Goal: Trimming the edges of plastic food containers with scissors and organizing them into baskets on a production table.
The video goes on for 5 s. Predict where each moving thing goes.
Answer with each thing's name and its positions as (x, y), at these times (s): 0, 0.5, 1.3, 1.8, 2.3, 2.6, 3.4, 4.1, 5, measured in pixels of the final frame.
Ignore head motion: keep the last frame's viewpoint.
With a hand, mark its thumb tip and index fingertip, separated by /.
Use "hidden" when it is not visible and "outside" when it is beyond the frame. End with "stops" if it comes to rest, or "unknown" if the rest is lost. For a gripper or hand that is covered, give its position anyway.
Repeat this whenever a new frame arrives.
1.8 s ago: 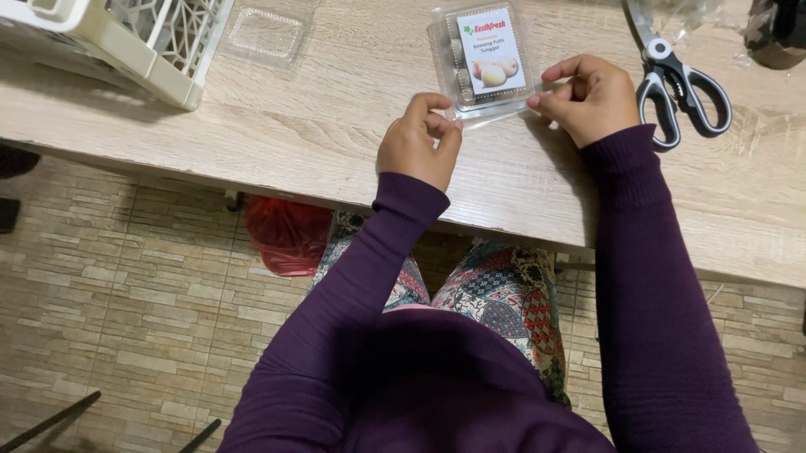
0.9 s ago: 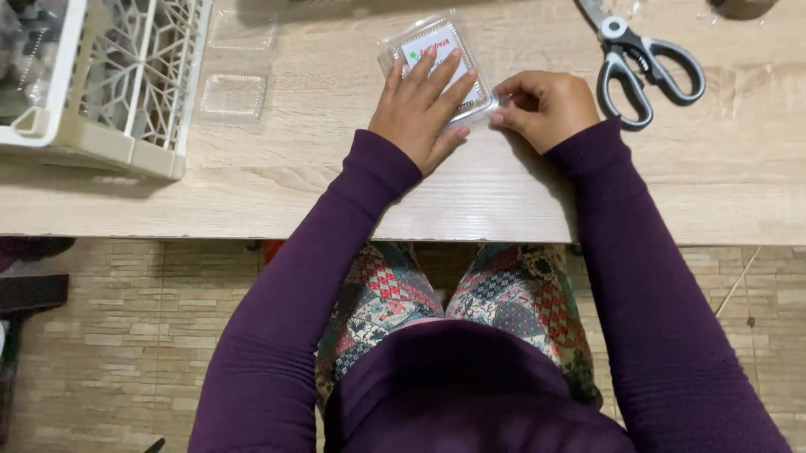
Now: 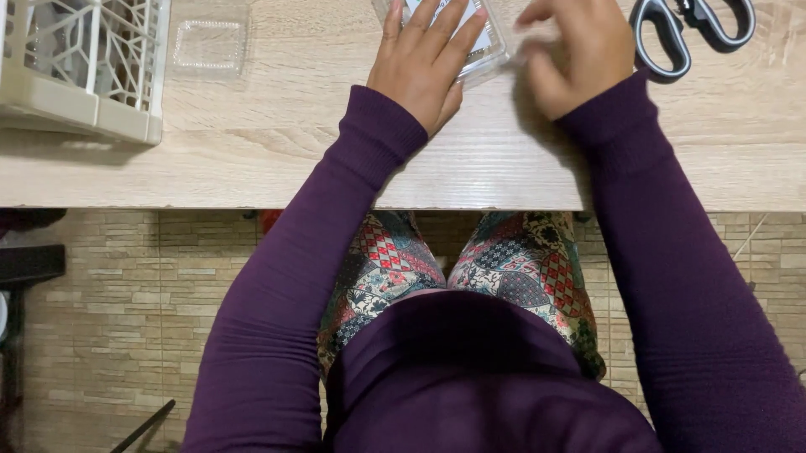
clear plastic garlic container with label: (447, 31) (442, 31) (442, 19) (420, 17) (427, 2) (440, 1) outside outside outside
black and grey scissors: (683, 19) (683, 19) (683, 19) (683, 19) (683, 19) (683, 19) outside outside outside
left hand: (451, 77)/(482, 16) (442, 76)/(478, 16) (421, 60)/(424, 90) (400, 61)/(407, 89) (415, 68)/(396, 91) (400, 33)/(364, 24) outside outside outside
right hand: (536, 48)/(526, 26) (503, 35)/(504, 66) (518, 35)/(511, 62) outside (499, 26)/outside outside outside (560, 18)/outside outside

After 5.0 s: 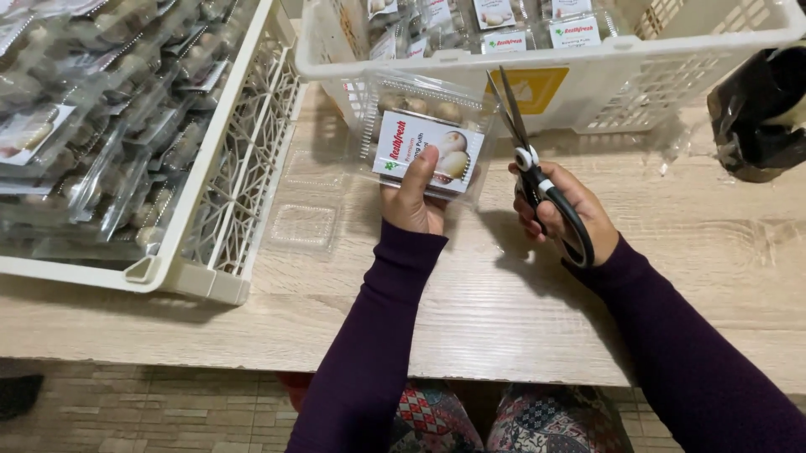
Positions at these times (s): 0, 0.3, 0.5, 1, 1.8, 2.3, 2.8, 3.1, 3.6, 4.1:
clear plastic garlic container with label: (426, 138) (429, 140) (432, 139) (432, 137) (433, 141) (434, 139) (436, 139) (438, 140) (428, 158) (474, 180)
black and grey scissors: (533, 172) (532, 170) (535, 167) (533, 168) (529, 170) (530, 169) (530, 169) (532, 167) (521, 195) (566, 177)
left hand: (431, 151)/(420, 131) (440, 150)/(433, 130) (442, 153)/(434, 134) (446, 148)/(433, 130) (445, 153)/(437, 137) (442, 152)/(430, 137) (449, 157)/(441, 140) (452, 158)/(441, 141) (441, 177)/(428, 151) (484, 202)/(488, 150)
right hand: (541, 202)/(516, 165) (537, 197)/(515, 164) (540, 196)/(519, 164) (536, 192)/(516, 168) (539, 191)/(515, 170) (538, 193)/(513, 170) (539, 192)/(512, 164) (538, 192)/(513, 163) (520, 217)/(518, 177) (597, 186)/(583, 159)

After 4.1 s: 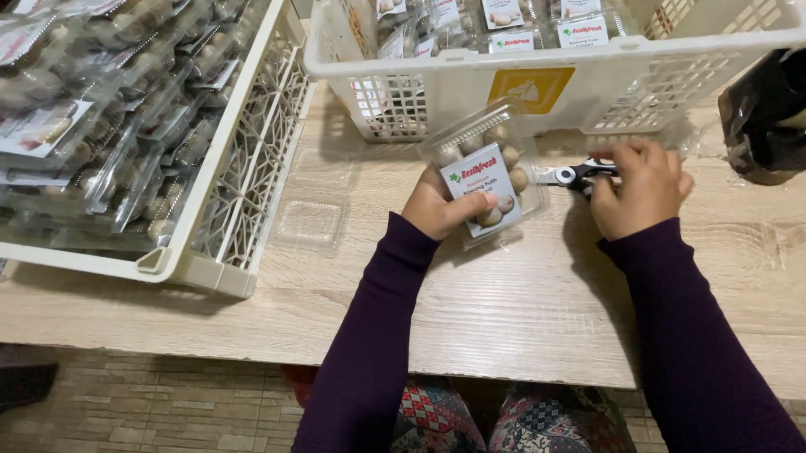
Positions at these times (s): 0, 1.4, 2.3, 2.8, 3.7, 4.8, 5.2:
clear plastic garlic container with label: (482, 176) (492, 235) (459, 205) stops
black and grey scissors: (576, 176) (598, 178) stops
strip of clear tape: hidden hidden hidden outside outside (434, 229) (445, 222)
left hand: (492, 199)/(498, 148) (499, 232)/(489, 191) (801, 156)/(777, 143) outside/(769, 141) outside (399, 218)/(376, 204) (399, 214)/(395, 214)
right hand: (606, 185)/(593, 158) outside outside outside outside/(795, 235) (469, 242)/(466, 217) (482, 225)/(489, 223)

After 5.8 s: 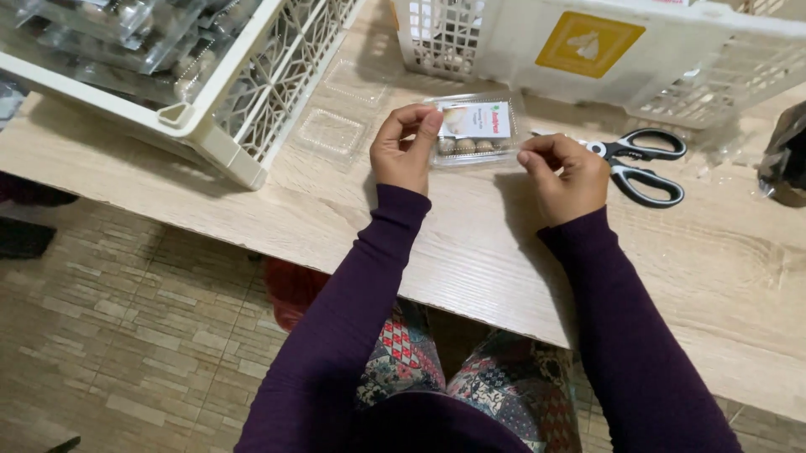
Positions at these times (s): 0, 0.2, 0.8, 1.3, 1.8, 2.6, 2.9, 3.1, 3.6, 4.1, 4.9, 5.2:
strip of clear tape: (480, 138) (484, 137) (476, 149) (484, 153) (479, 153) (478, 153) (478, 153) (478, 153) (478, 155) (477, 160) (505, 155) (503, 156)
left hand: (442, 113)/(433, 112) (445, 118)/(428, 111) (431, 137)/(423, 139) (439, 153)/(415, 140) (434, 158)/(420, 150) (431, 163)/(440, 158) (432, 163)/(440, 158) (431, 164)/(440, 159) (429, 166)/(438, 162) (434, 157)/(418, 136) (497, 162)/(497, 105) (495, 166)/(497, 106)
right hand: (522, 155)/(527, 148) (531, 147)/(538, 132) (521, 151)/(539, 124) (531, 145)/(547, 126) (522, 145)/(546, 128) (522, 147)/(544, 131) (520, 147)/(543, 131) (519, 148)/(543, 131) (518, 149)/(541, 135) (522, 155)/(534, 136) stops

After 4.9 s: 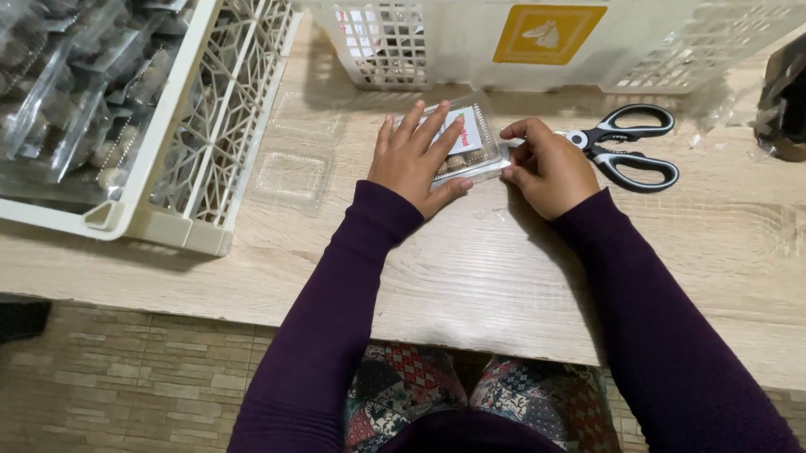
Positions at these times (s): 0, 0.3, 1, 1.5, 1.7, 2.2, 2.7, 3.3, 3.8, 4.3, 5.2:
clear plastic garlic container with label: (447, 141) (450, 142) (446, 142) (445, 137) (443, 143) (450, 143) (450, 132) (460, 140) (451, 135) (448, 135) (431, 162)
left hand: (474, 183)/(462, 121) (472, 186)/(463, 122) (458, 184)/(462, 124) (451, 180)/(463, 124) (443, 185)/(456, 132) (455, 193)/(466, 142) (429, 165)/(424, 158) (455, 197)/(445, 154) (418, 153)/(388, 112) (406, 148)/(386, 118) (550, 188)/(558, 176)
right hand: (508, 173)/(505, 139) (514, 170)/(508, 139) (493, 170)/(495, 164) (481, 165)/(484, 172) (497, 153)/(500, 167) (500, 155)/(505, 164) (520, 142)/(522, 151) (516, 152)/(516, 162) (527, 131)/(528, 135) (521, 137)/(529, 108) outside

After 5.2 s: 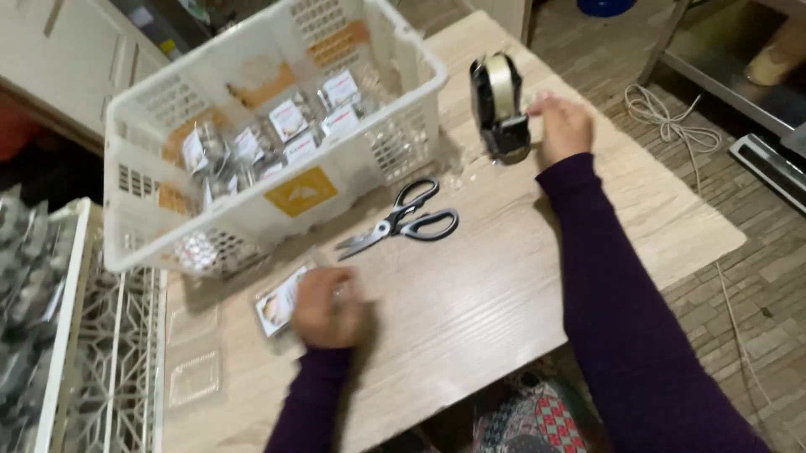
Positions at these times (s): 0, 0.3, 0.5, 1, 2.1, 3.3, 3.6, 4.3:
clear plastic garlic container with label: (285, 302) (285, 302) (285, 302) (285, 302) (285, 302) (349, 325) (360, 329) (360, 329)
strip of clear tape: hidden hidden hidden (538, 147) hidden hidden (329, 255) (326, 254)
left hand: (345, 283)/(344, 274) (508, 147)/(489, 139) (515, 134)/(500, 133) (517, 136)/(499, 134) (527, 128)/(530, 135) (316, 290)/(292, 298) (314, 257)/(331, 238) (301, 268)/(298, 264)
right hand: (541, 97)/(536, 107) (502, 110)/(507, 119) (509, 107)/(511, 108) (553, 166)/(546, 174) (565, 166)/(559, 171) (399, 223)/(411, 235) (346, 239)/(355, 242) (350, 236)/(349, 236)

